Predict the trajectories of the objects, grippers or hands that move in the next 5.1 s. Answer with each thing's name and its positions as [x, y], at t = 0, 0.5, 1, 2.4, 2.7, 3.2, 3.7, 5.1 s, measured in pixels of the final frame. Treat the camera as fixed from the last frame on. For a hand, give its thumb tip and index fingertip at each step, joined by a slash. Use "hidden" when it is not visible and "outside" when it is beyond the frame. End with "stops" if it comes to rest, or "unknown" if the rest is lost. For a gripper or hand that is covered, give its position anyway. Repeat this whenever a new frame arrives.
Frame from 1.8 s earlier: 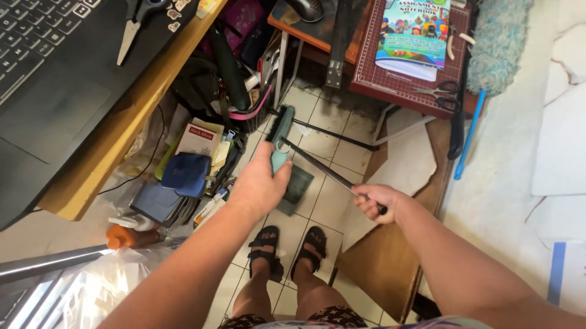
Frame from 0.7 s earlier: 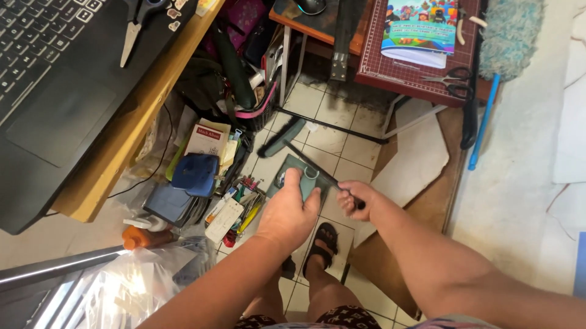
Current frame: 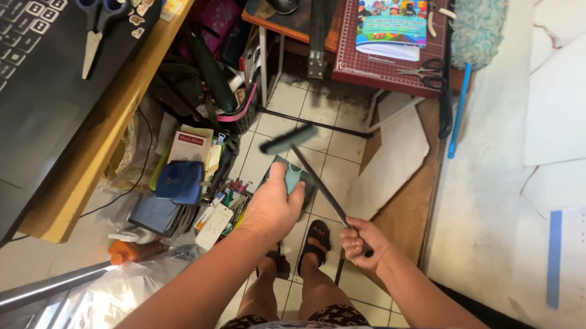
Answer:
green broom with metal handle: [315, 177] [316, 173] [338, 176] [321, 177] [317, 173] [335, 176] [339, 175] [336, 190]
green long-handled dustpan: [295, 181] [301, 185] [305, 185] [305, 183] [304, 182] [305, 183] [307, 186] [307, 188]
left hand: [301, 186]/[285, 174] [301, 180]/[285, 168] [300, 178]/[283, 164] [300, 174]/[283, 161] [299, 172]/[283, 158] [300, 171]/[283, 158] [300, 172]/[282, 156] [300, 175]/[283, 161]
right hand: [347, 217]/[357, 231] [339, 198]/[346, 208] [359, 212]/[364, 221] [347, 211]/[354, 222] [347, 208]/[357, 221] [358, 210]/[365, 220] [366, 214]/[360, 215] [375, 222]/[366, 224]

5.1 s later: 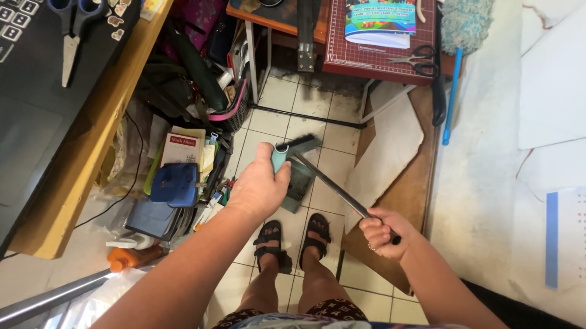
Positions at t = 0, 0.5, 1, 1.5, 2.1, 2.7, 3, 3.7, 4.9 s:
green broom with metal handle: [328, 181] [327, 161] [326, 168] [331, 152] [345, 174] [333, 203] [340, 187] [323, 197] [323, 198]
green long-handled dustpan: [295, 178] [293, 178] [294, 178] [295, 181] [291, 188] [288, 193] [285, 191] [283, 192] [239, 181]
left hand: [287, 165]/[269, 152] [287, 164]/[269, 152] [287, 165]/[269, 152] [288, 166]/[270, 154] [282, 170]/[264, 155] [280, 171]/[262, 153] [278, 173]/[262, 156] [274, 181]/[256, 164] [239, 217]/[233, 192]
right hand: [368, 211]/[359, 214] [358, 187]/[354, 190] [352, 196]/[351, 198] [368, 185]/[357, 186] [384, 220]/[377, 217] [362, 241]/[357, 221] [375, 229]/[372, 216] [360, 238]/[357, 226] [367, 233]/[357, 208]

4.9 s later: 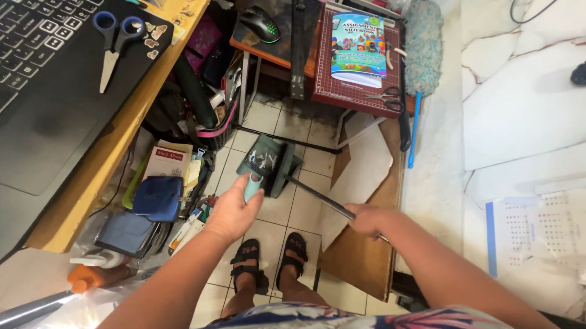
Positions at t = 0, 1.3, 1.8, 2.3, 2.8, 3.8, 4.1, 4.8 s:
green broom with metal handle: [317, 195] [334, 206] [308, 208] [301, 228] [321, 222] [337, 250] [357, 203] [335, 225]
green long-handled dustpan: [263, 167] [259, 169] [264, 164] [265, 168] [273, 175] [296, 173] [297, 175] [285, 187]
left hand: [263, 194]/[254, 177] [253, 190]/[241, 171] [262, 184]/[248, 165] [263, 184]/[249, 165] [266, 188]/[253, 168] [288, 186]/[273, 168] [290, 186]/[274, 170] [281, 183]/[263, 167]
right hand: [352, 222]/[344, 205] [386, 241]/[375, 218] [347, 239]/[333, 218] [348, 259]/[336, 238] [366, 250]/[354, 230] [385, 274]/[373, 257] [406, 246]/[384, 221] [380, 267]/[368, 245]

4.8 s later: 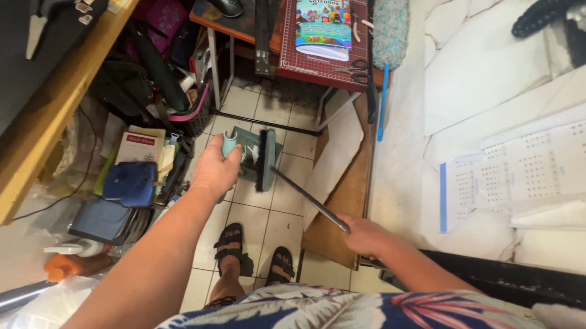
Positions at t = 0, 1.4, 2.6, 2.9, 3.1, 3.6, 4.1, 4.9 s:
green broom with metal handle: [305, 195] [289, 168] [294, 223] [294, 230] [293, 237] [300, 251] [314, 194] [283, 166]
green long-handled dustpan: [245, 154] [240, 171] [217, 151] [217, 152] [217, 150] [211, 143] [211, 156] [225, 166]
left hand: [239, 148]/[223, 134] [232, 168]/[218, 153] [214, 160]/[202, 148] [211, 158]/[194, 146] [213, 156]/[200, 145] [209, 153]/[196, 140] [208, 161]/[193, 148] [217, 166]/[207, 150]
right hand: [348, 233]/[338, 213] [323, 209]/[319, 189] [336, 258]/[329, 237] [341, 256]/[328, 237] [340, 261]/[329, 246] [347, 268]/[337, 250] [350, 230]/[345, 215] [319, 211]/[320, 192]

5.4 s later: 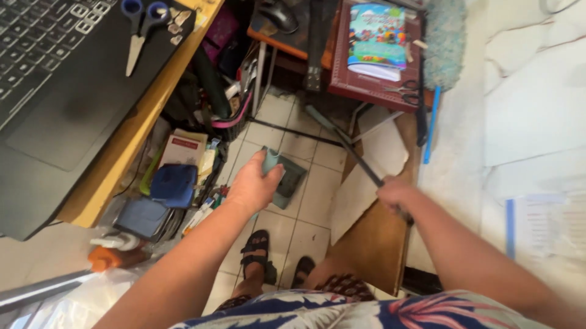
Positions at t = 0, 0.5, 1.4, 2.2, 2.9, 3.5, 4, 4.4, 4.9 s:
green broom with metal handle: [353, 154] [352, 116] [324, 113] [305, 114] [315, 126] [323, 123] [320, 125] [313, 122] [304, 127]
green long-handled dustpan: [282, 174] [288, 115] [285, 122] [270, 130] [264, 134] [264, 134] [266, 131] stops
left hand: [281, 168]/[266, 154] [287, 109]/[274, 102] [283, 91]/[273, 90] [274, 98]/[264, 100] [275, 94]/[268, 96] [277, 93]/[271, 95] [275, 91]/[268, 93] [272, 93]/[265, 97] [269, 95]/[264, 100]
right hand: [383, 199]/[383, 193] [358, 138]/[356, 142] [336, 137]/[336, 141] [320, 135]/[320, 133] [334, 147]/[335, 150] [331, 151]/[330, 149] [335, 152]/[335, 158] [327, 142]/[325, 137] [327, 147]/[325, 139]

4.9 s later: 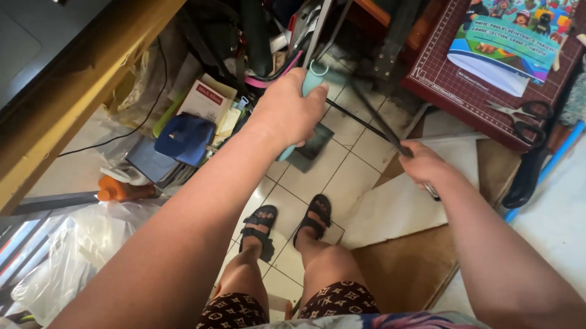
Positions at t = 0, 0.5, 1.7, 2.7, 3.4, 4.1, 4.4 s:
green broom with metal handle: [375, 115] [374, 101] [382, 114] [360, 160] [331, 152] [343, 165] [356, 163]
green long-handled dustpan: [308, 143] [305, 143] [304, 146] [323, 175] [319, 169] [340, 186] [344, 191]
left hand: [328, 87]/[317, 89] [315, 88]/[305, 88] [309, 95]/[298, 96] [324, 149]/[313, 143] [330, 169]/[311, 145] [345, 183]/[328, 152] [347, 185]/[332, 157]
right hand: [401, 156]/[402, 140] [403, 138]/[401, 121] [417, 154]/[412, 134] [401, 222]/[397, 210] [350, 174]/[350, 184] [361, 199]/[363, 218] [366, 195]/[367, 210]

